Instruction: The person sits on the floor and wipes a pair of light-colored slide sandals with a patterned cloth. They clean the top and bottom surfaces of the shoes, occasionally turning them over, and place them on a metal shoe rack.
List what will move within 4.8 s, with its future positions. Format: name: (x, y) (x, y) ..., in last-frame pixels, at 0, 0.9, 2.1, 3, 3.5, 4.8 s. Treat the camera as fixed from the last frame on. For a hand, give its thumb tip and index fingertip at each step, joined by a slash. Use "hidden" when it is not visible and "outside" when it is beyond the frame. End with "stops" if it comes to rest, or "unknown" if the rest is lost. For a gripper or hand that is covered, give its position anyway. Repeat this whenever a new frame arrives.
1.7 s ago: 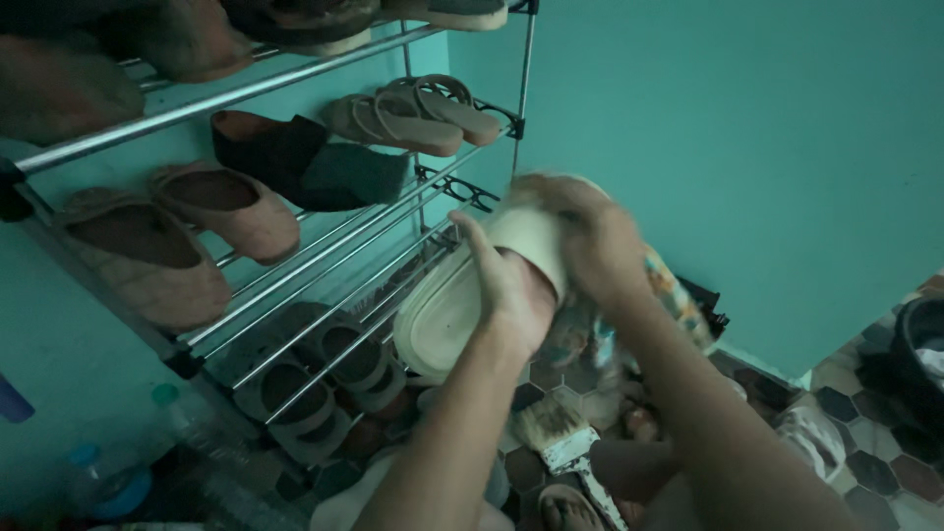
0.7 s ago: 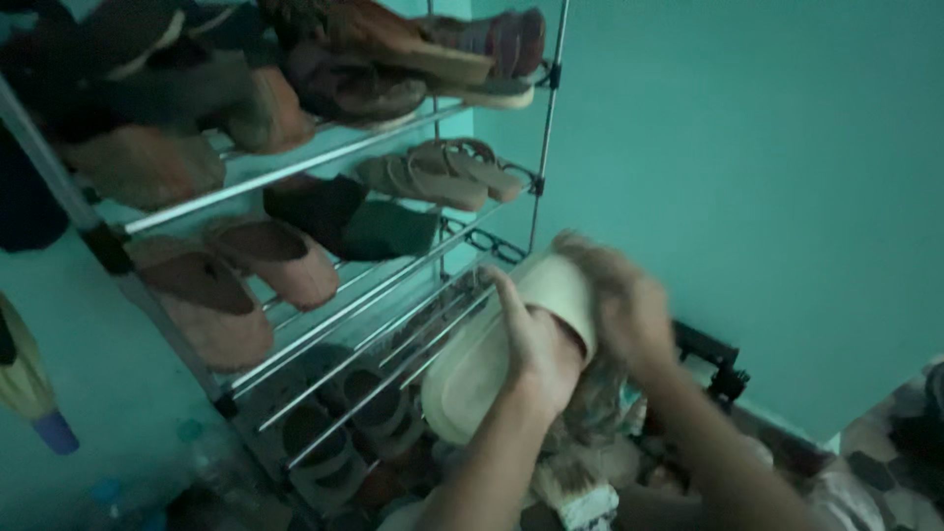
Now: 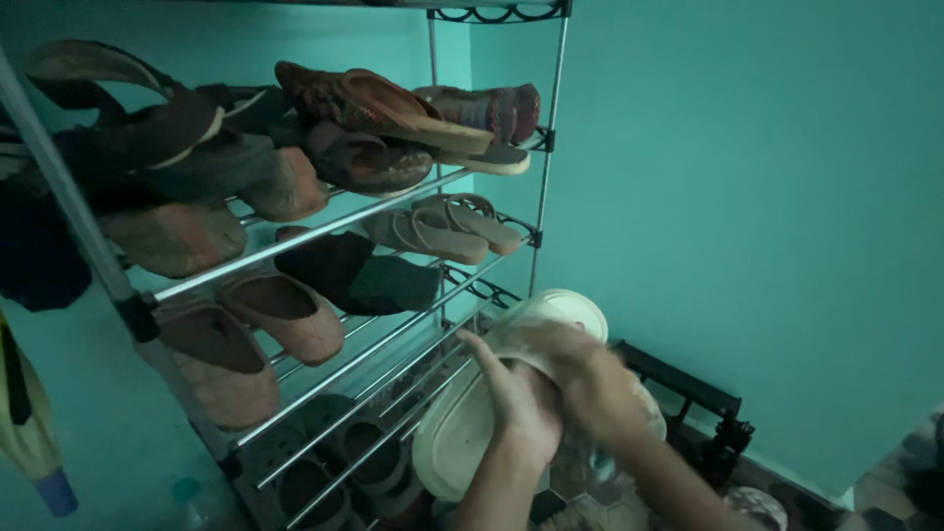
cream slide sandal: (501, 386) (494, 381) (483, 372) (475, 369) (472, 377) (484, 378)
patterned cloth: (612, 435) (630, 417) (616, 434) (612, 430) (627, 445) (627, 441)
left hand: (458, 341)/(531, 345) (524, 323)/(522, 330) (508, 321)/(508, 319) (493, 318)/(490, 319) (502, 324)/(501, 326) (508, 324)/(504, 322)
right hand: (563, 365)/(530, 339) (614, 372)/(579, 348) (612, 374)/(582, 367) (615, 365)/(593, 359) (618, 364)/(586, 352) (601, 356)/(572, 341)

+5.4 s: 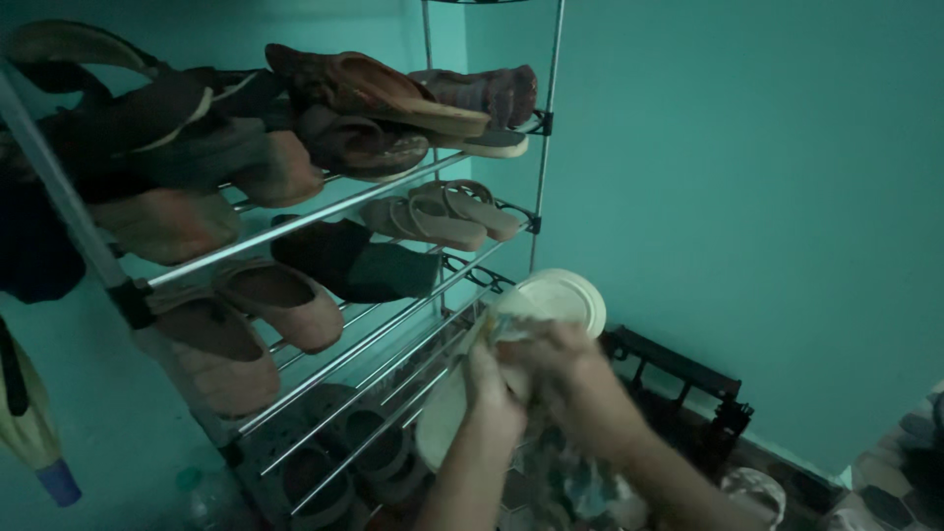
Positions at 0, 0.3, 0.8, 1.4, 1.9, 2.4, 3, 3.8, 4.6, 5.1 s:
cream slide sandal: (501, 366) (494, 369) (488, 371) (485, 379) (501, 383) (496, 387) (497, 376) (505, 359) (519, 357) (545, 350)
patterned cloth: (578, 465) (564, 432) (551, 453) (575, 465) (591, 490) (592, 475) (586, 447) (595, 447) (575, 431) (607, 440)
left hand: (478, 313)/(509, 312) (491, 312)/(488, 321) (491, 314)/(499, 318) (495, 320)/(495, 331) (486, 319)/(548, 314) (472, 329)/(535, 330) (461, 318)/(527, 306) (453, 323)/(539, 319) (496, 320)/(534, 304) (506, 326)/(535, 316)
right hand: (544, 385)/(511, 343) (569, 363)/(539, 317) (556, 382)/(532, 343) (567, 386)/(546, 335) (562, 346)/(543, 319) (546, 365)/(518, 338) (566, 345)/(541, 313) (568, 367)/(534, 327) (576, 347)/(561, 324) (617, 287)/(600, 285)

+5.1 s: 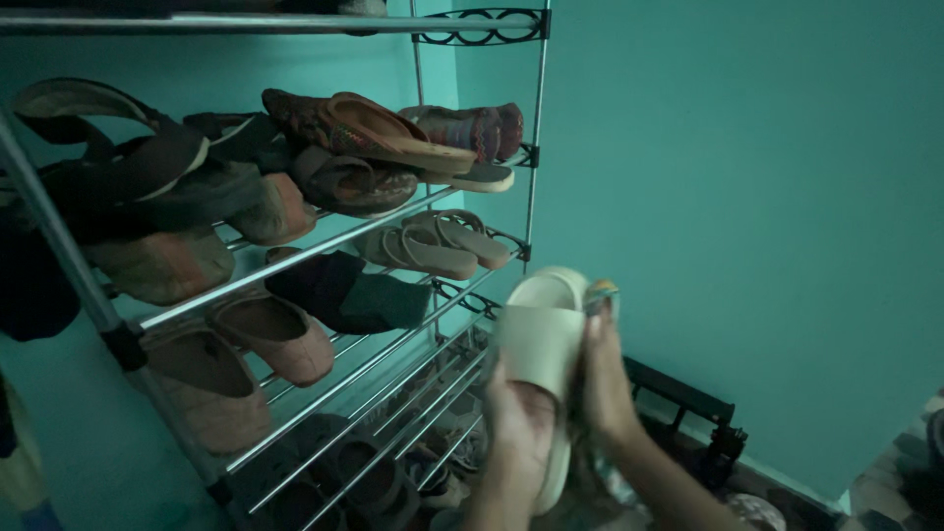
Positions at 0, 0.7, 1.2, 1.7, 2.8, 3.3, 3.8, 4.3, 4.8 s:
cream slide sandal: (537, 376) (527, 371) (583, 367) (724, 362) (690, 410) (628, 403) (629, 398) (635, 397) (668, 393)
patterned cloth: (597, 465) (589, 469) (639, 484) outside outside (780, 520) (767, 511) (759, 492) (780, 519)
left hand: (497, 354)/(526, 343) (482, 344)/(502, 331) (543, 347)/(565, 340) (703, 360)/(745, 363) (668, 360)/(720, 378) (701, 449)/(693, 436) (708, 451)/(701, 433) (717, 436)/(708, 418) (703, 405)/(699, 386)
right hand: (601, 315)/(586, 312) (567, 334)/(583, 308) (654, 364)/(661, 333) (758, 408)/(735, 369) (747, 398)/(729, 369) (737, 397)/(701, 363) (731, 375)/(702, 337) (750, 407)/(721, 362) (753, 381)/(761, 376)

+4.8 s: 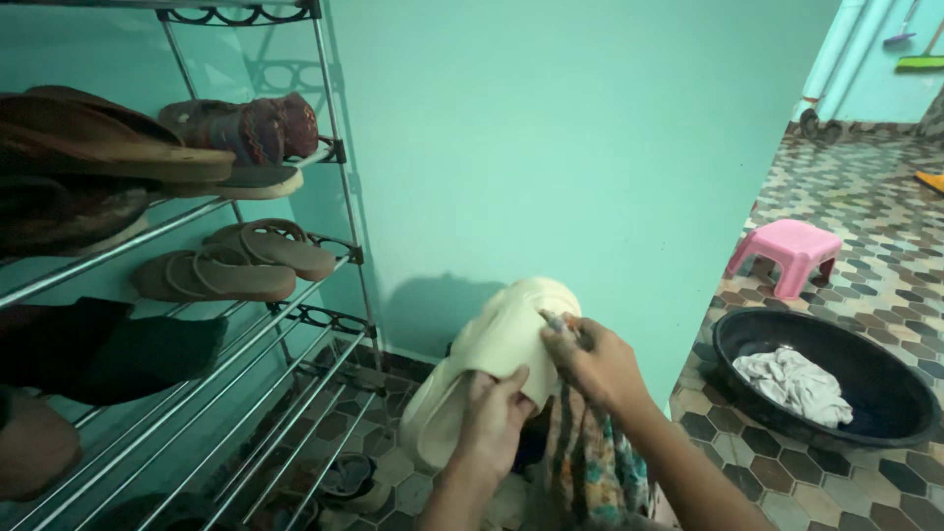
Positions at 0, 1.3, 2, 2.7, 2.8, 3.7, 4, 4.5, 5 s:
cream slide sandal: (491, 361) (435, 457) (409, 392) (427, 353) (426, 360) (406, 356) (375, 354) (375, 357) (354, 359)
patterned cloth: (593, 450) (517, 407) (482, 344) (495, 334) (465, 316) (521, 387) (471, 404) (452, 427) (464, 423)
left hand: (521, 366)/(519, 346) (432, 409)/(377, 368) (352, 354)/(410, 348) (336, 325)/(396, 315) (352, 324)/(401, 319) (340, 342)/(363, 344) (317, 338)/(333, 334) (319, 334)/(332, 330) (295, 339)/(317, 337)
right hand: (556, 332)/(566, 324) (514, 318)/(524, 295) (425, 358)/(410, 340) (514, 310)/(498, 272) (498, 321)/(481, 290) (529, 300)/(525, 270) (465, 357)/(438, 334) (446, 337)/(436, 314) (452, 340)/(423, 330)

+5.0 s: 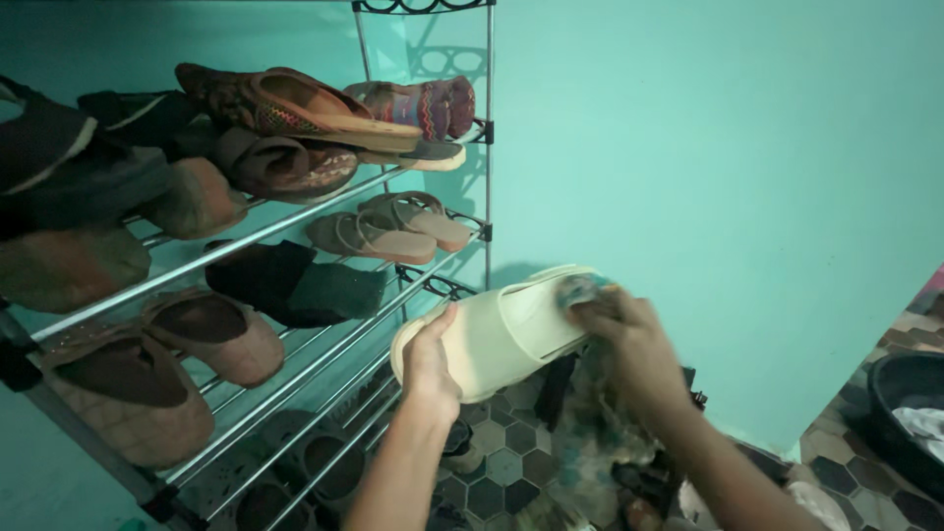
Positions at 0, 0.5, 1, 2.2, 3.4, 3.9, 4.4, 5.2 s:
cream slide sandal: (499, 333) (492, 350) (484, 364) (464, 393) (470, 376) (444, 389) (468, 406) (428, 396)
patterned cloth: (602, 413) (607, 396) (600, 414) (526, 407) (528, 432) (569, 405) (490, 358) (510, 427)
left hand: (453, 306)/(466, 308) (445, 309)/(460, 314) (442, 320)/(456, 324) (381, 328)/(441, 336) (440, 295)/(436, 352) (416, 297)/(416, 338) (423, 294)/(441, 344) (358, 289)/(388, 331)
right hand: (598, 332)/(570, 317) (592, 343)/(569, 320) (573, 362)/(546, 333) (532, 338)/(511, 331) (507, 317)/(496, 306) (578, 402)/(551, 392) (502, 360)/(475, 335) (518, 415)/(503, 412)

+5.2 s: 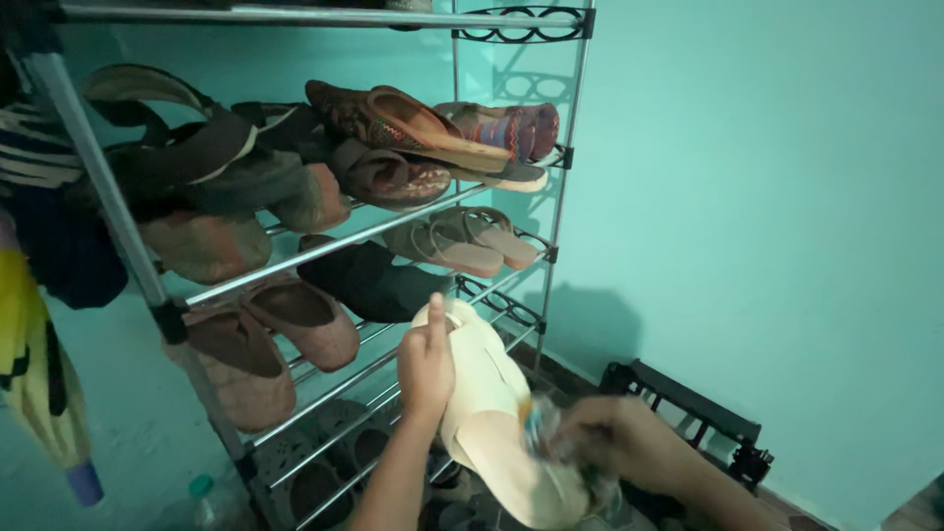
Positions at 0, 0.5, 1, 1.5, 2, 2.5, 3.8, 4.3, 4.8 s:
cream slide sandal: (491, 413) (493, 404) (495, 401) (490, 381) (477, 385) (518, 380) (578, 362) (569, 372) (569, 380)
patterned cloth: (568, 457) (603, 483) (636, 476) (612, 491) (562, 498) (649, 444) (599, 475) (710, 433) (640, 426)
left hand: (438, 302)/(459, 344) (449, 302)/(458, 350) (456, 313)/(460, 354) (457, 306)/(462, 338) (419, 300)/(435, 337) (443, 321)/(462, 346) (482, 352)/(497, 350) (481, 359)/(499, 357) (504, 353)/(519, 364)
right hand: (577, 447)/(562, 441) (555, 419)/(532, 384) (609, 423)/(581, 381) (614, 429)/(583, 398) (617, 474)/(571, 412) (576, 440)/(545, 387) (616, 412)/(601, 406) (676, 386)/(666, 358) (672, 361)/(676, 326)

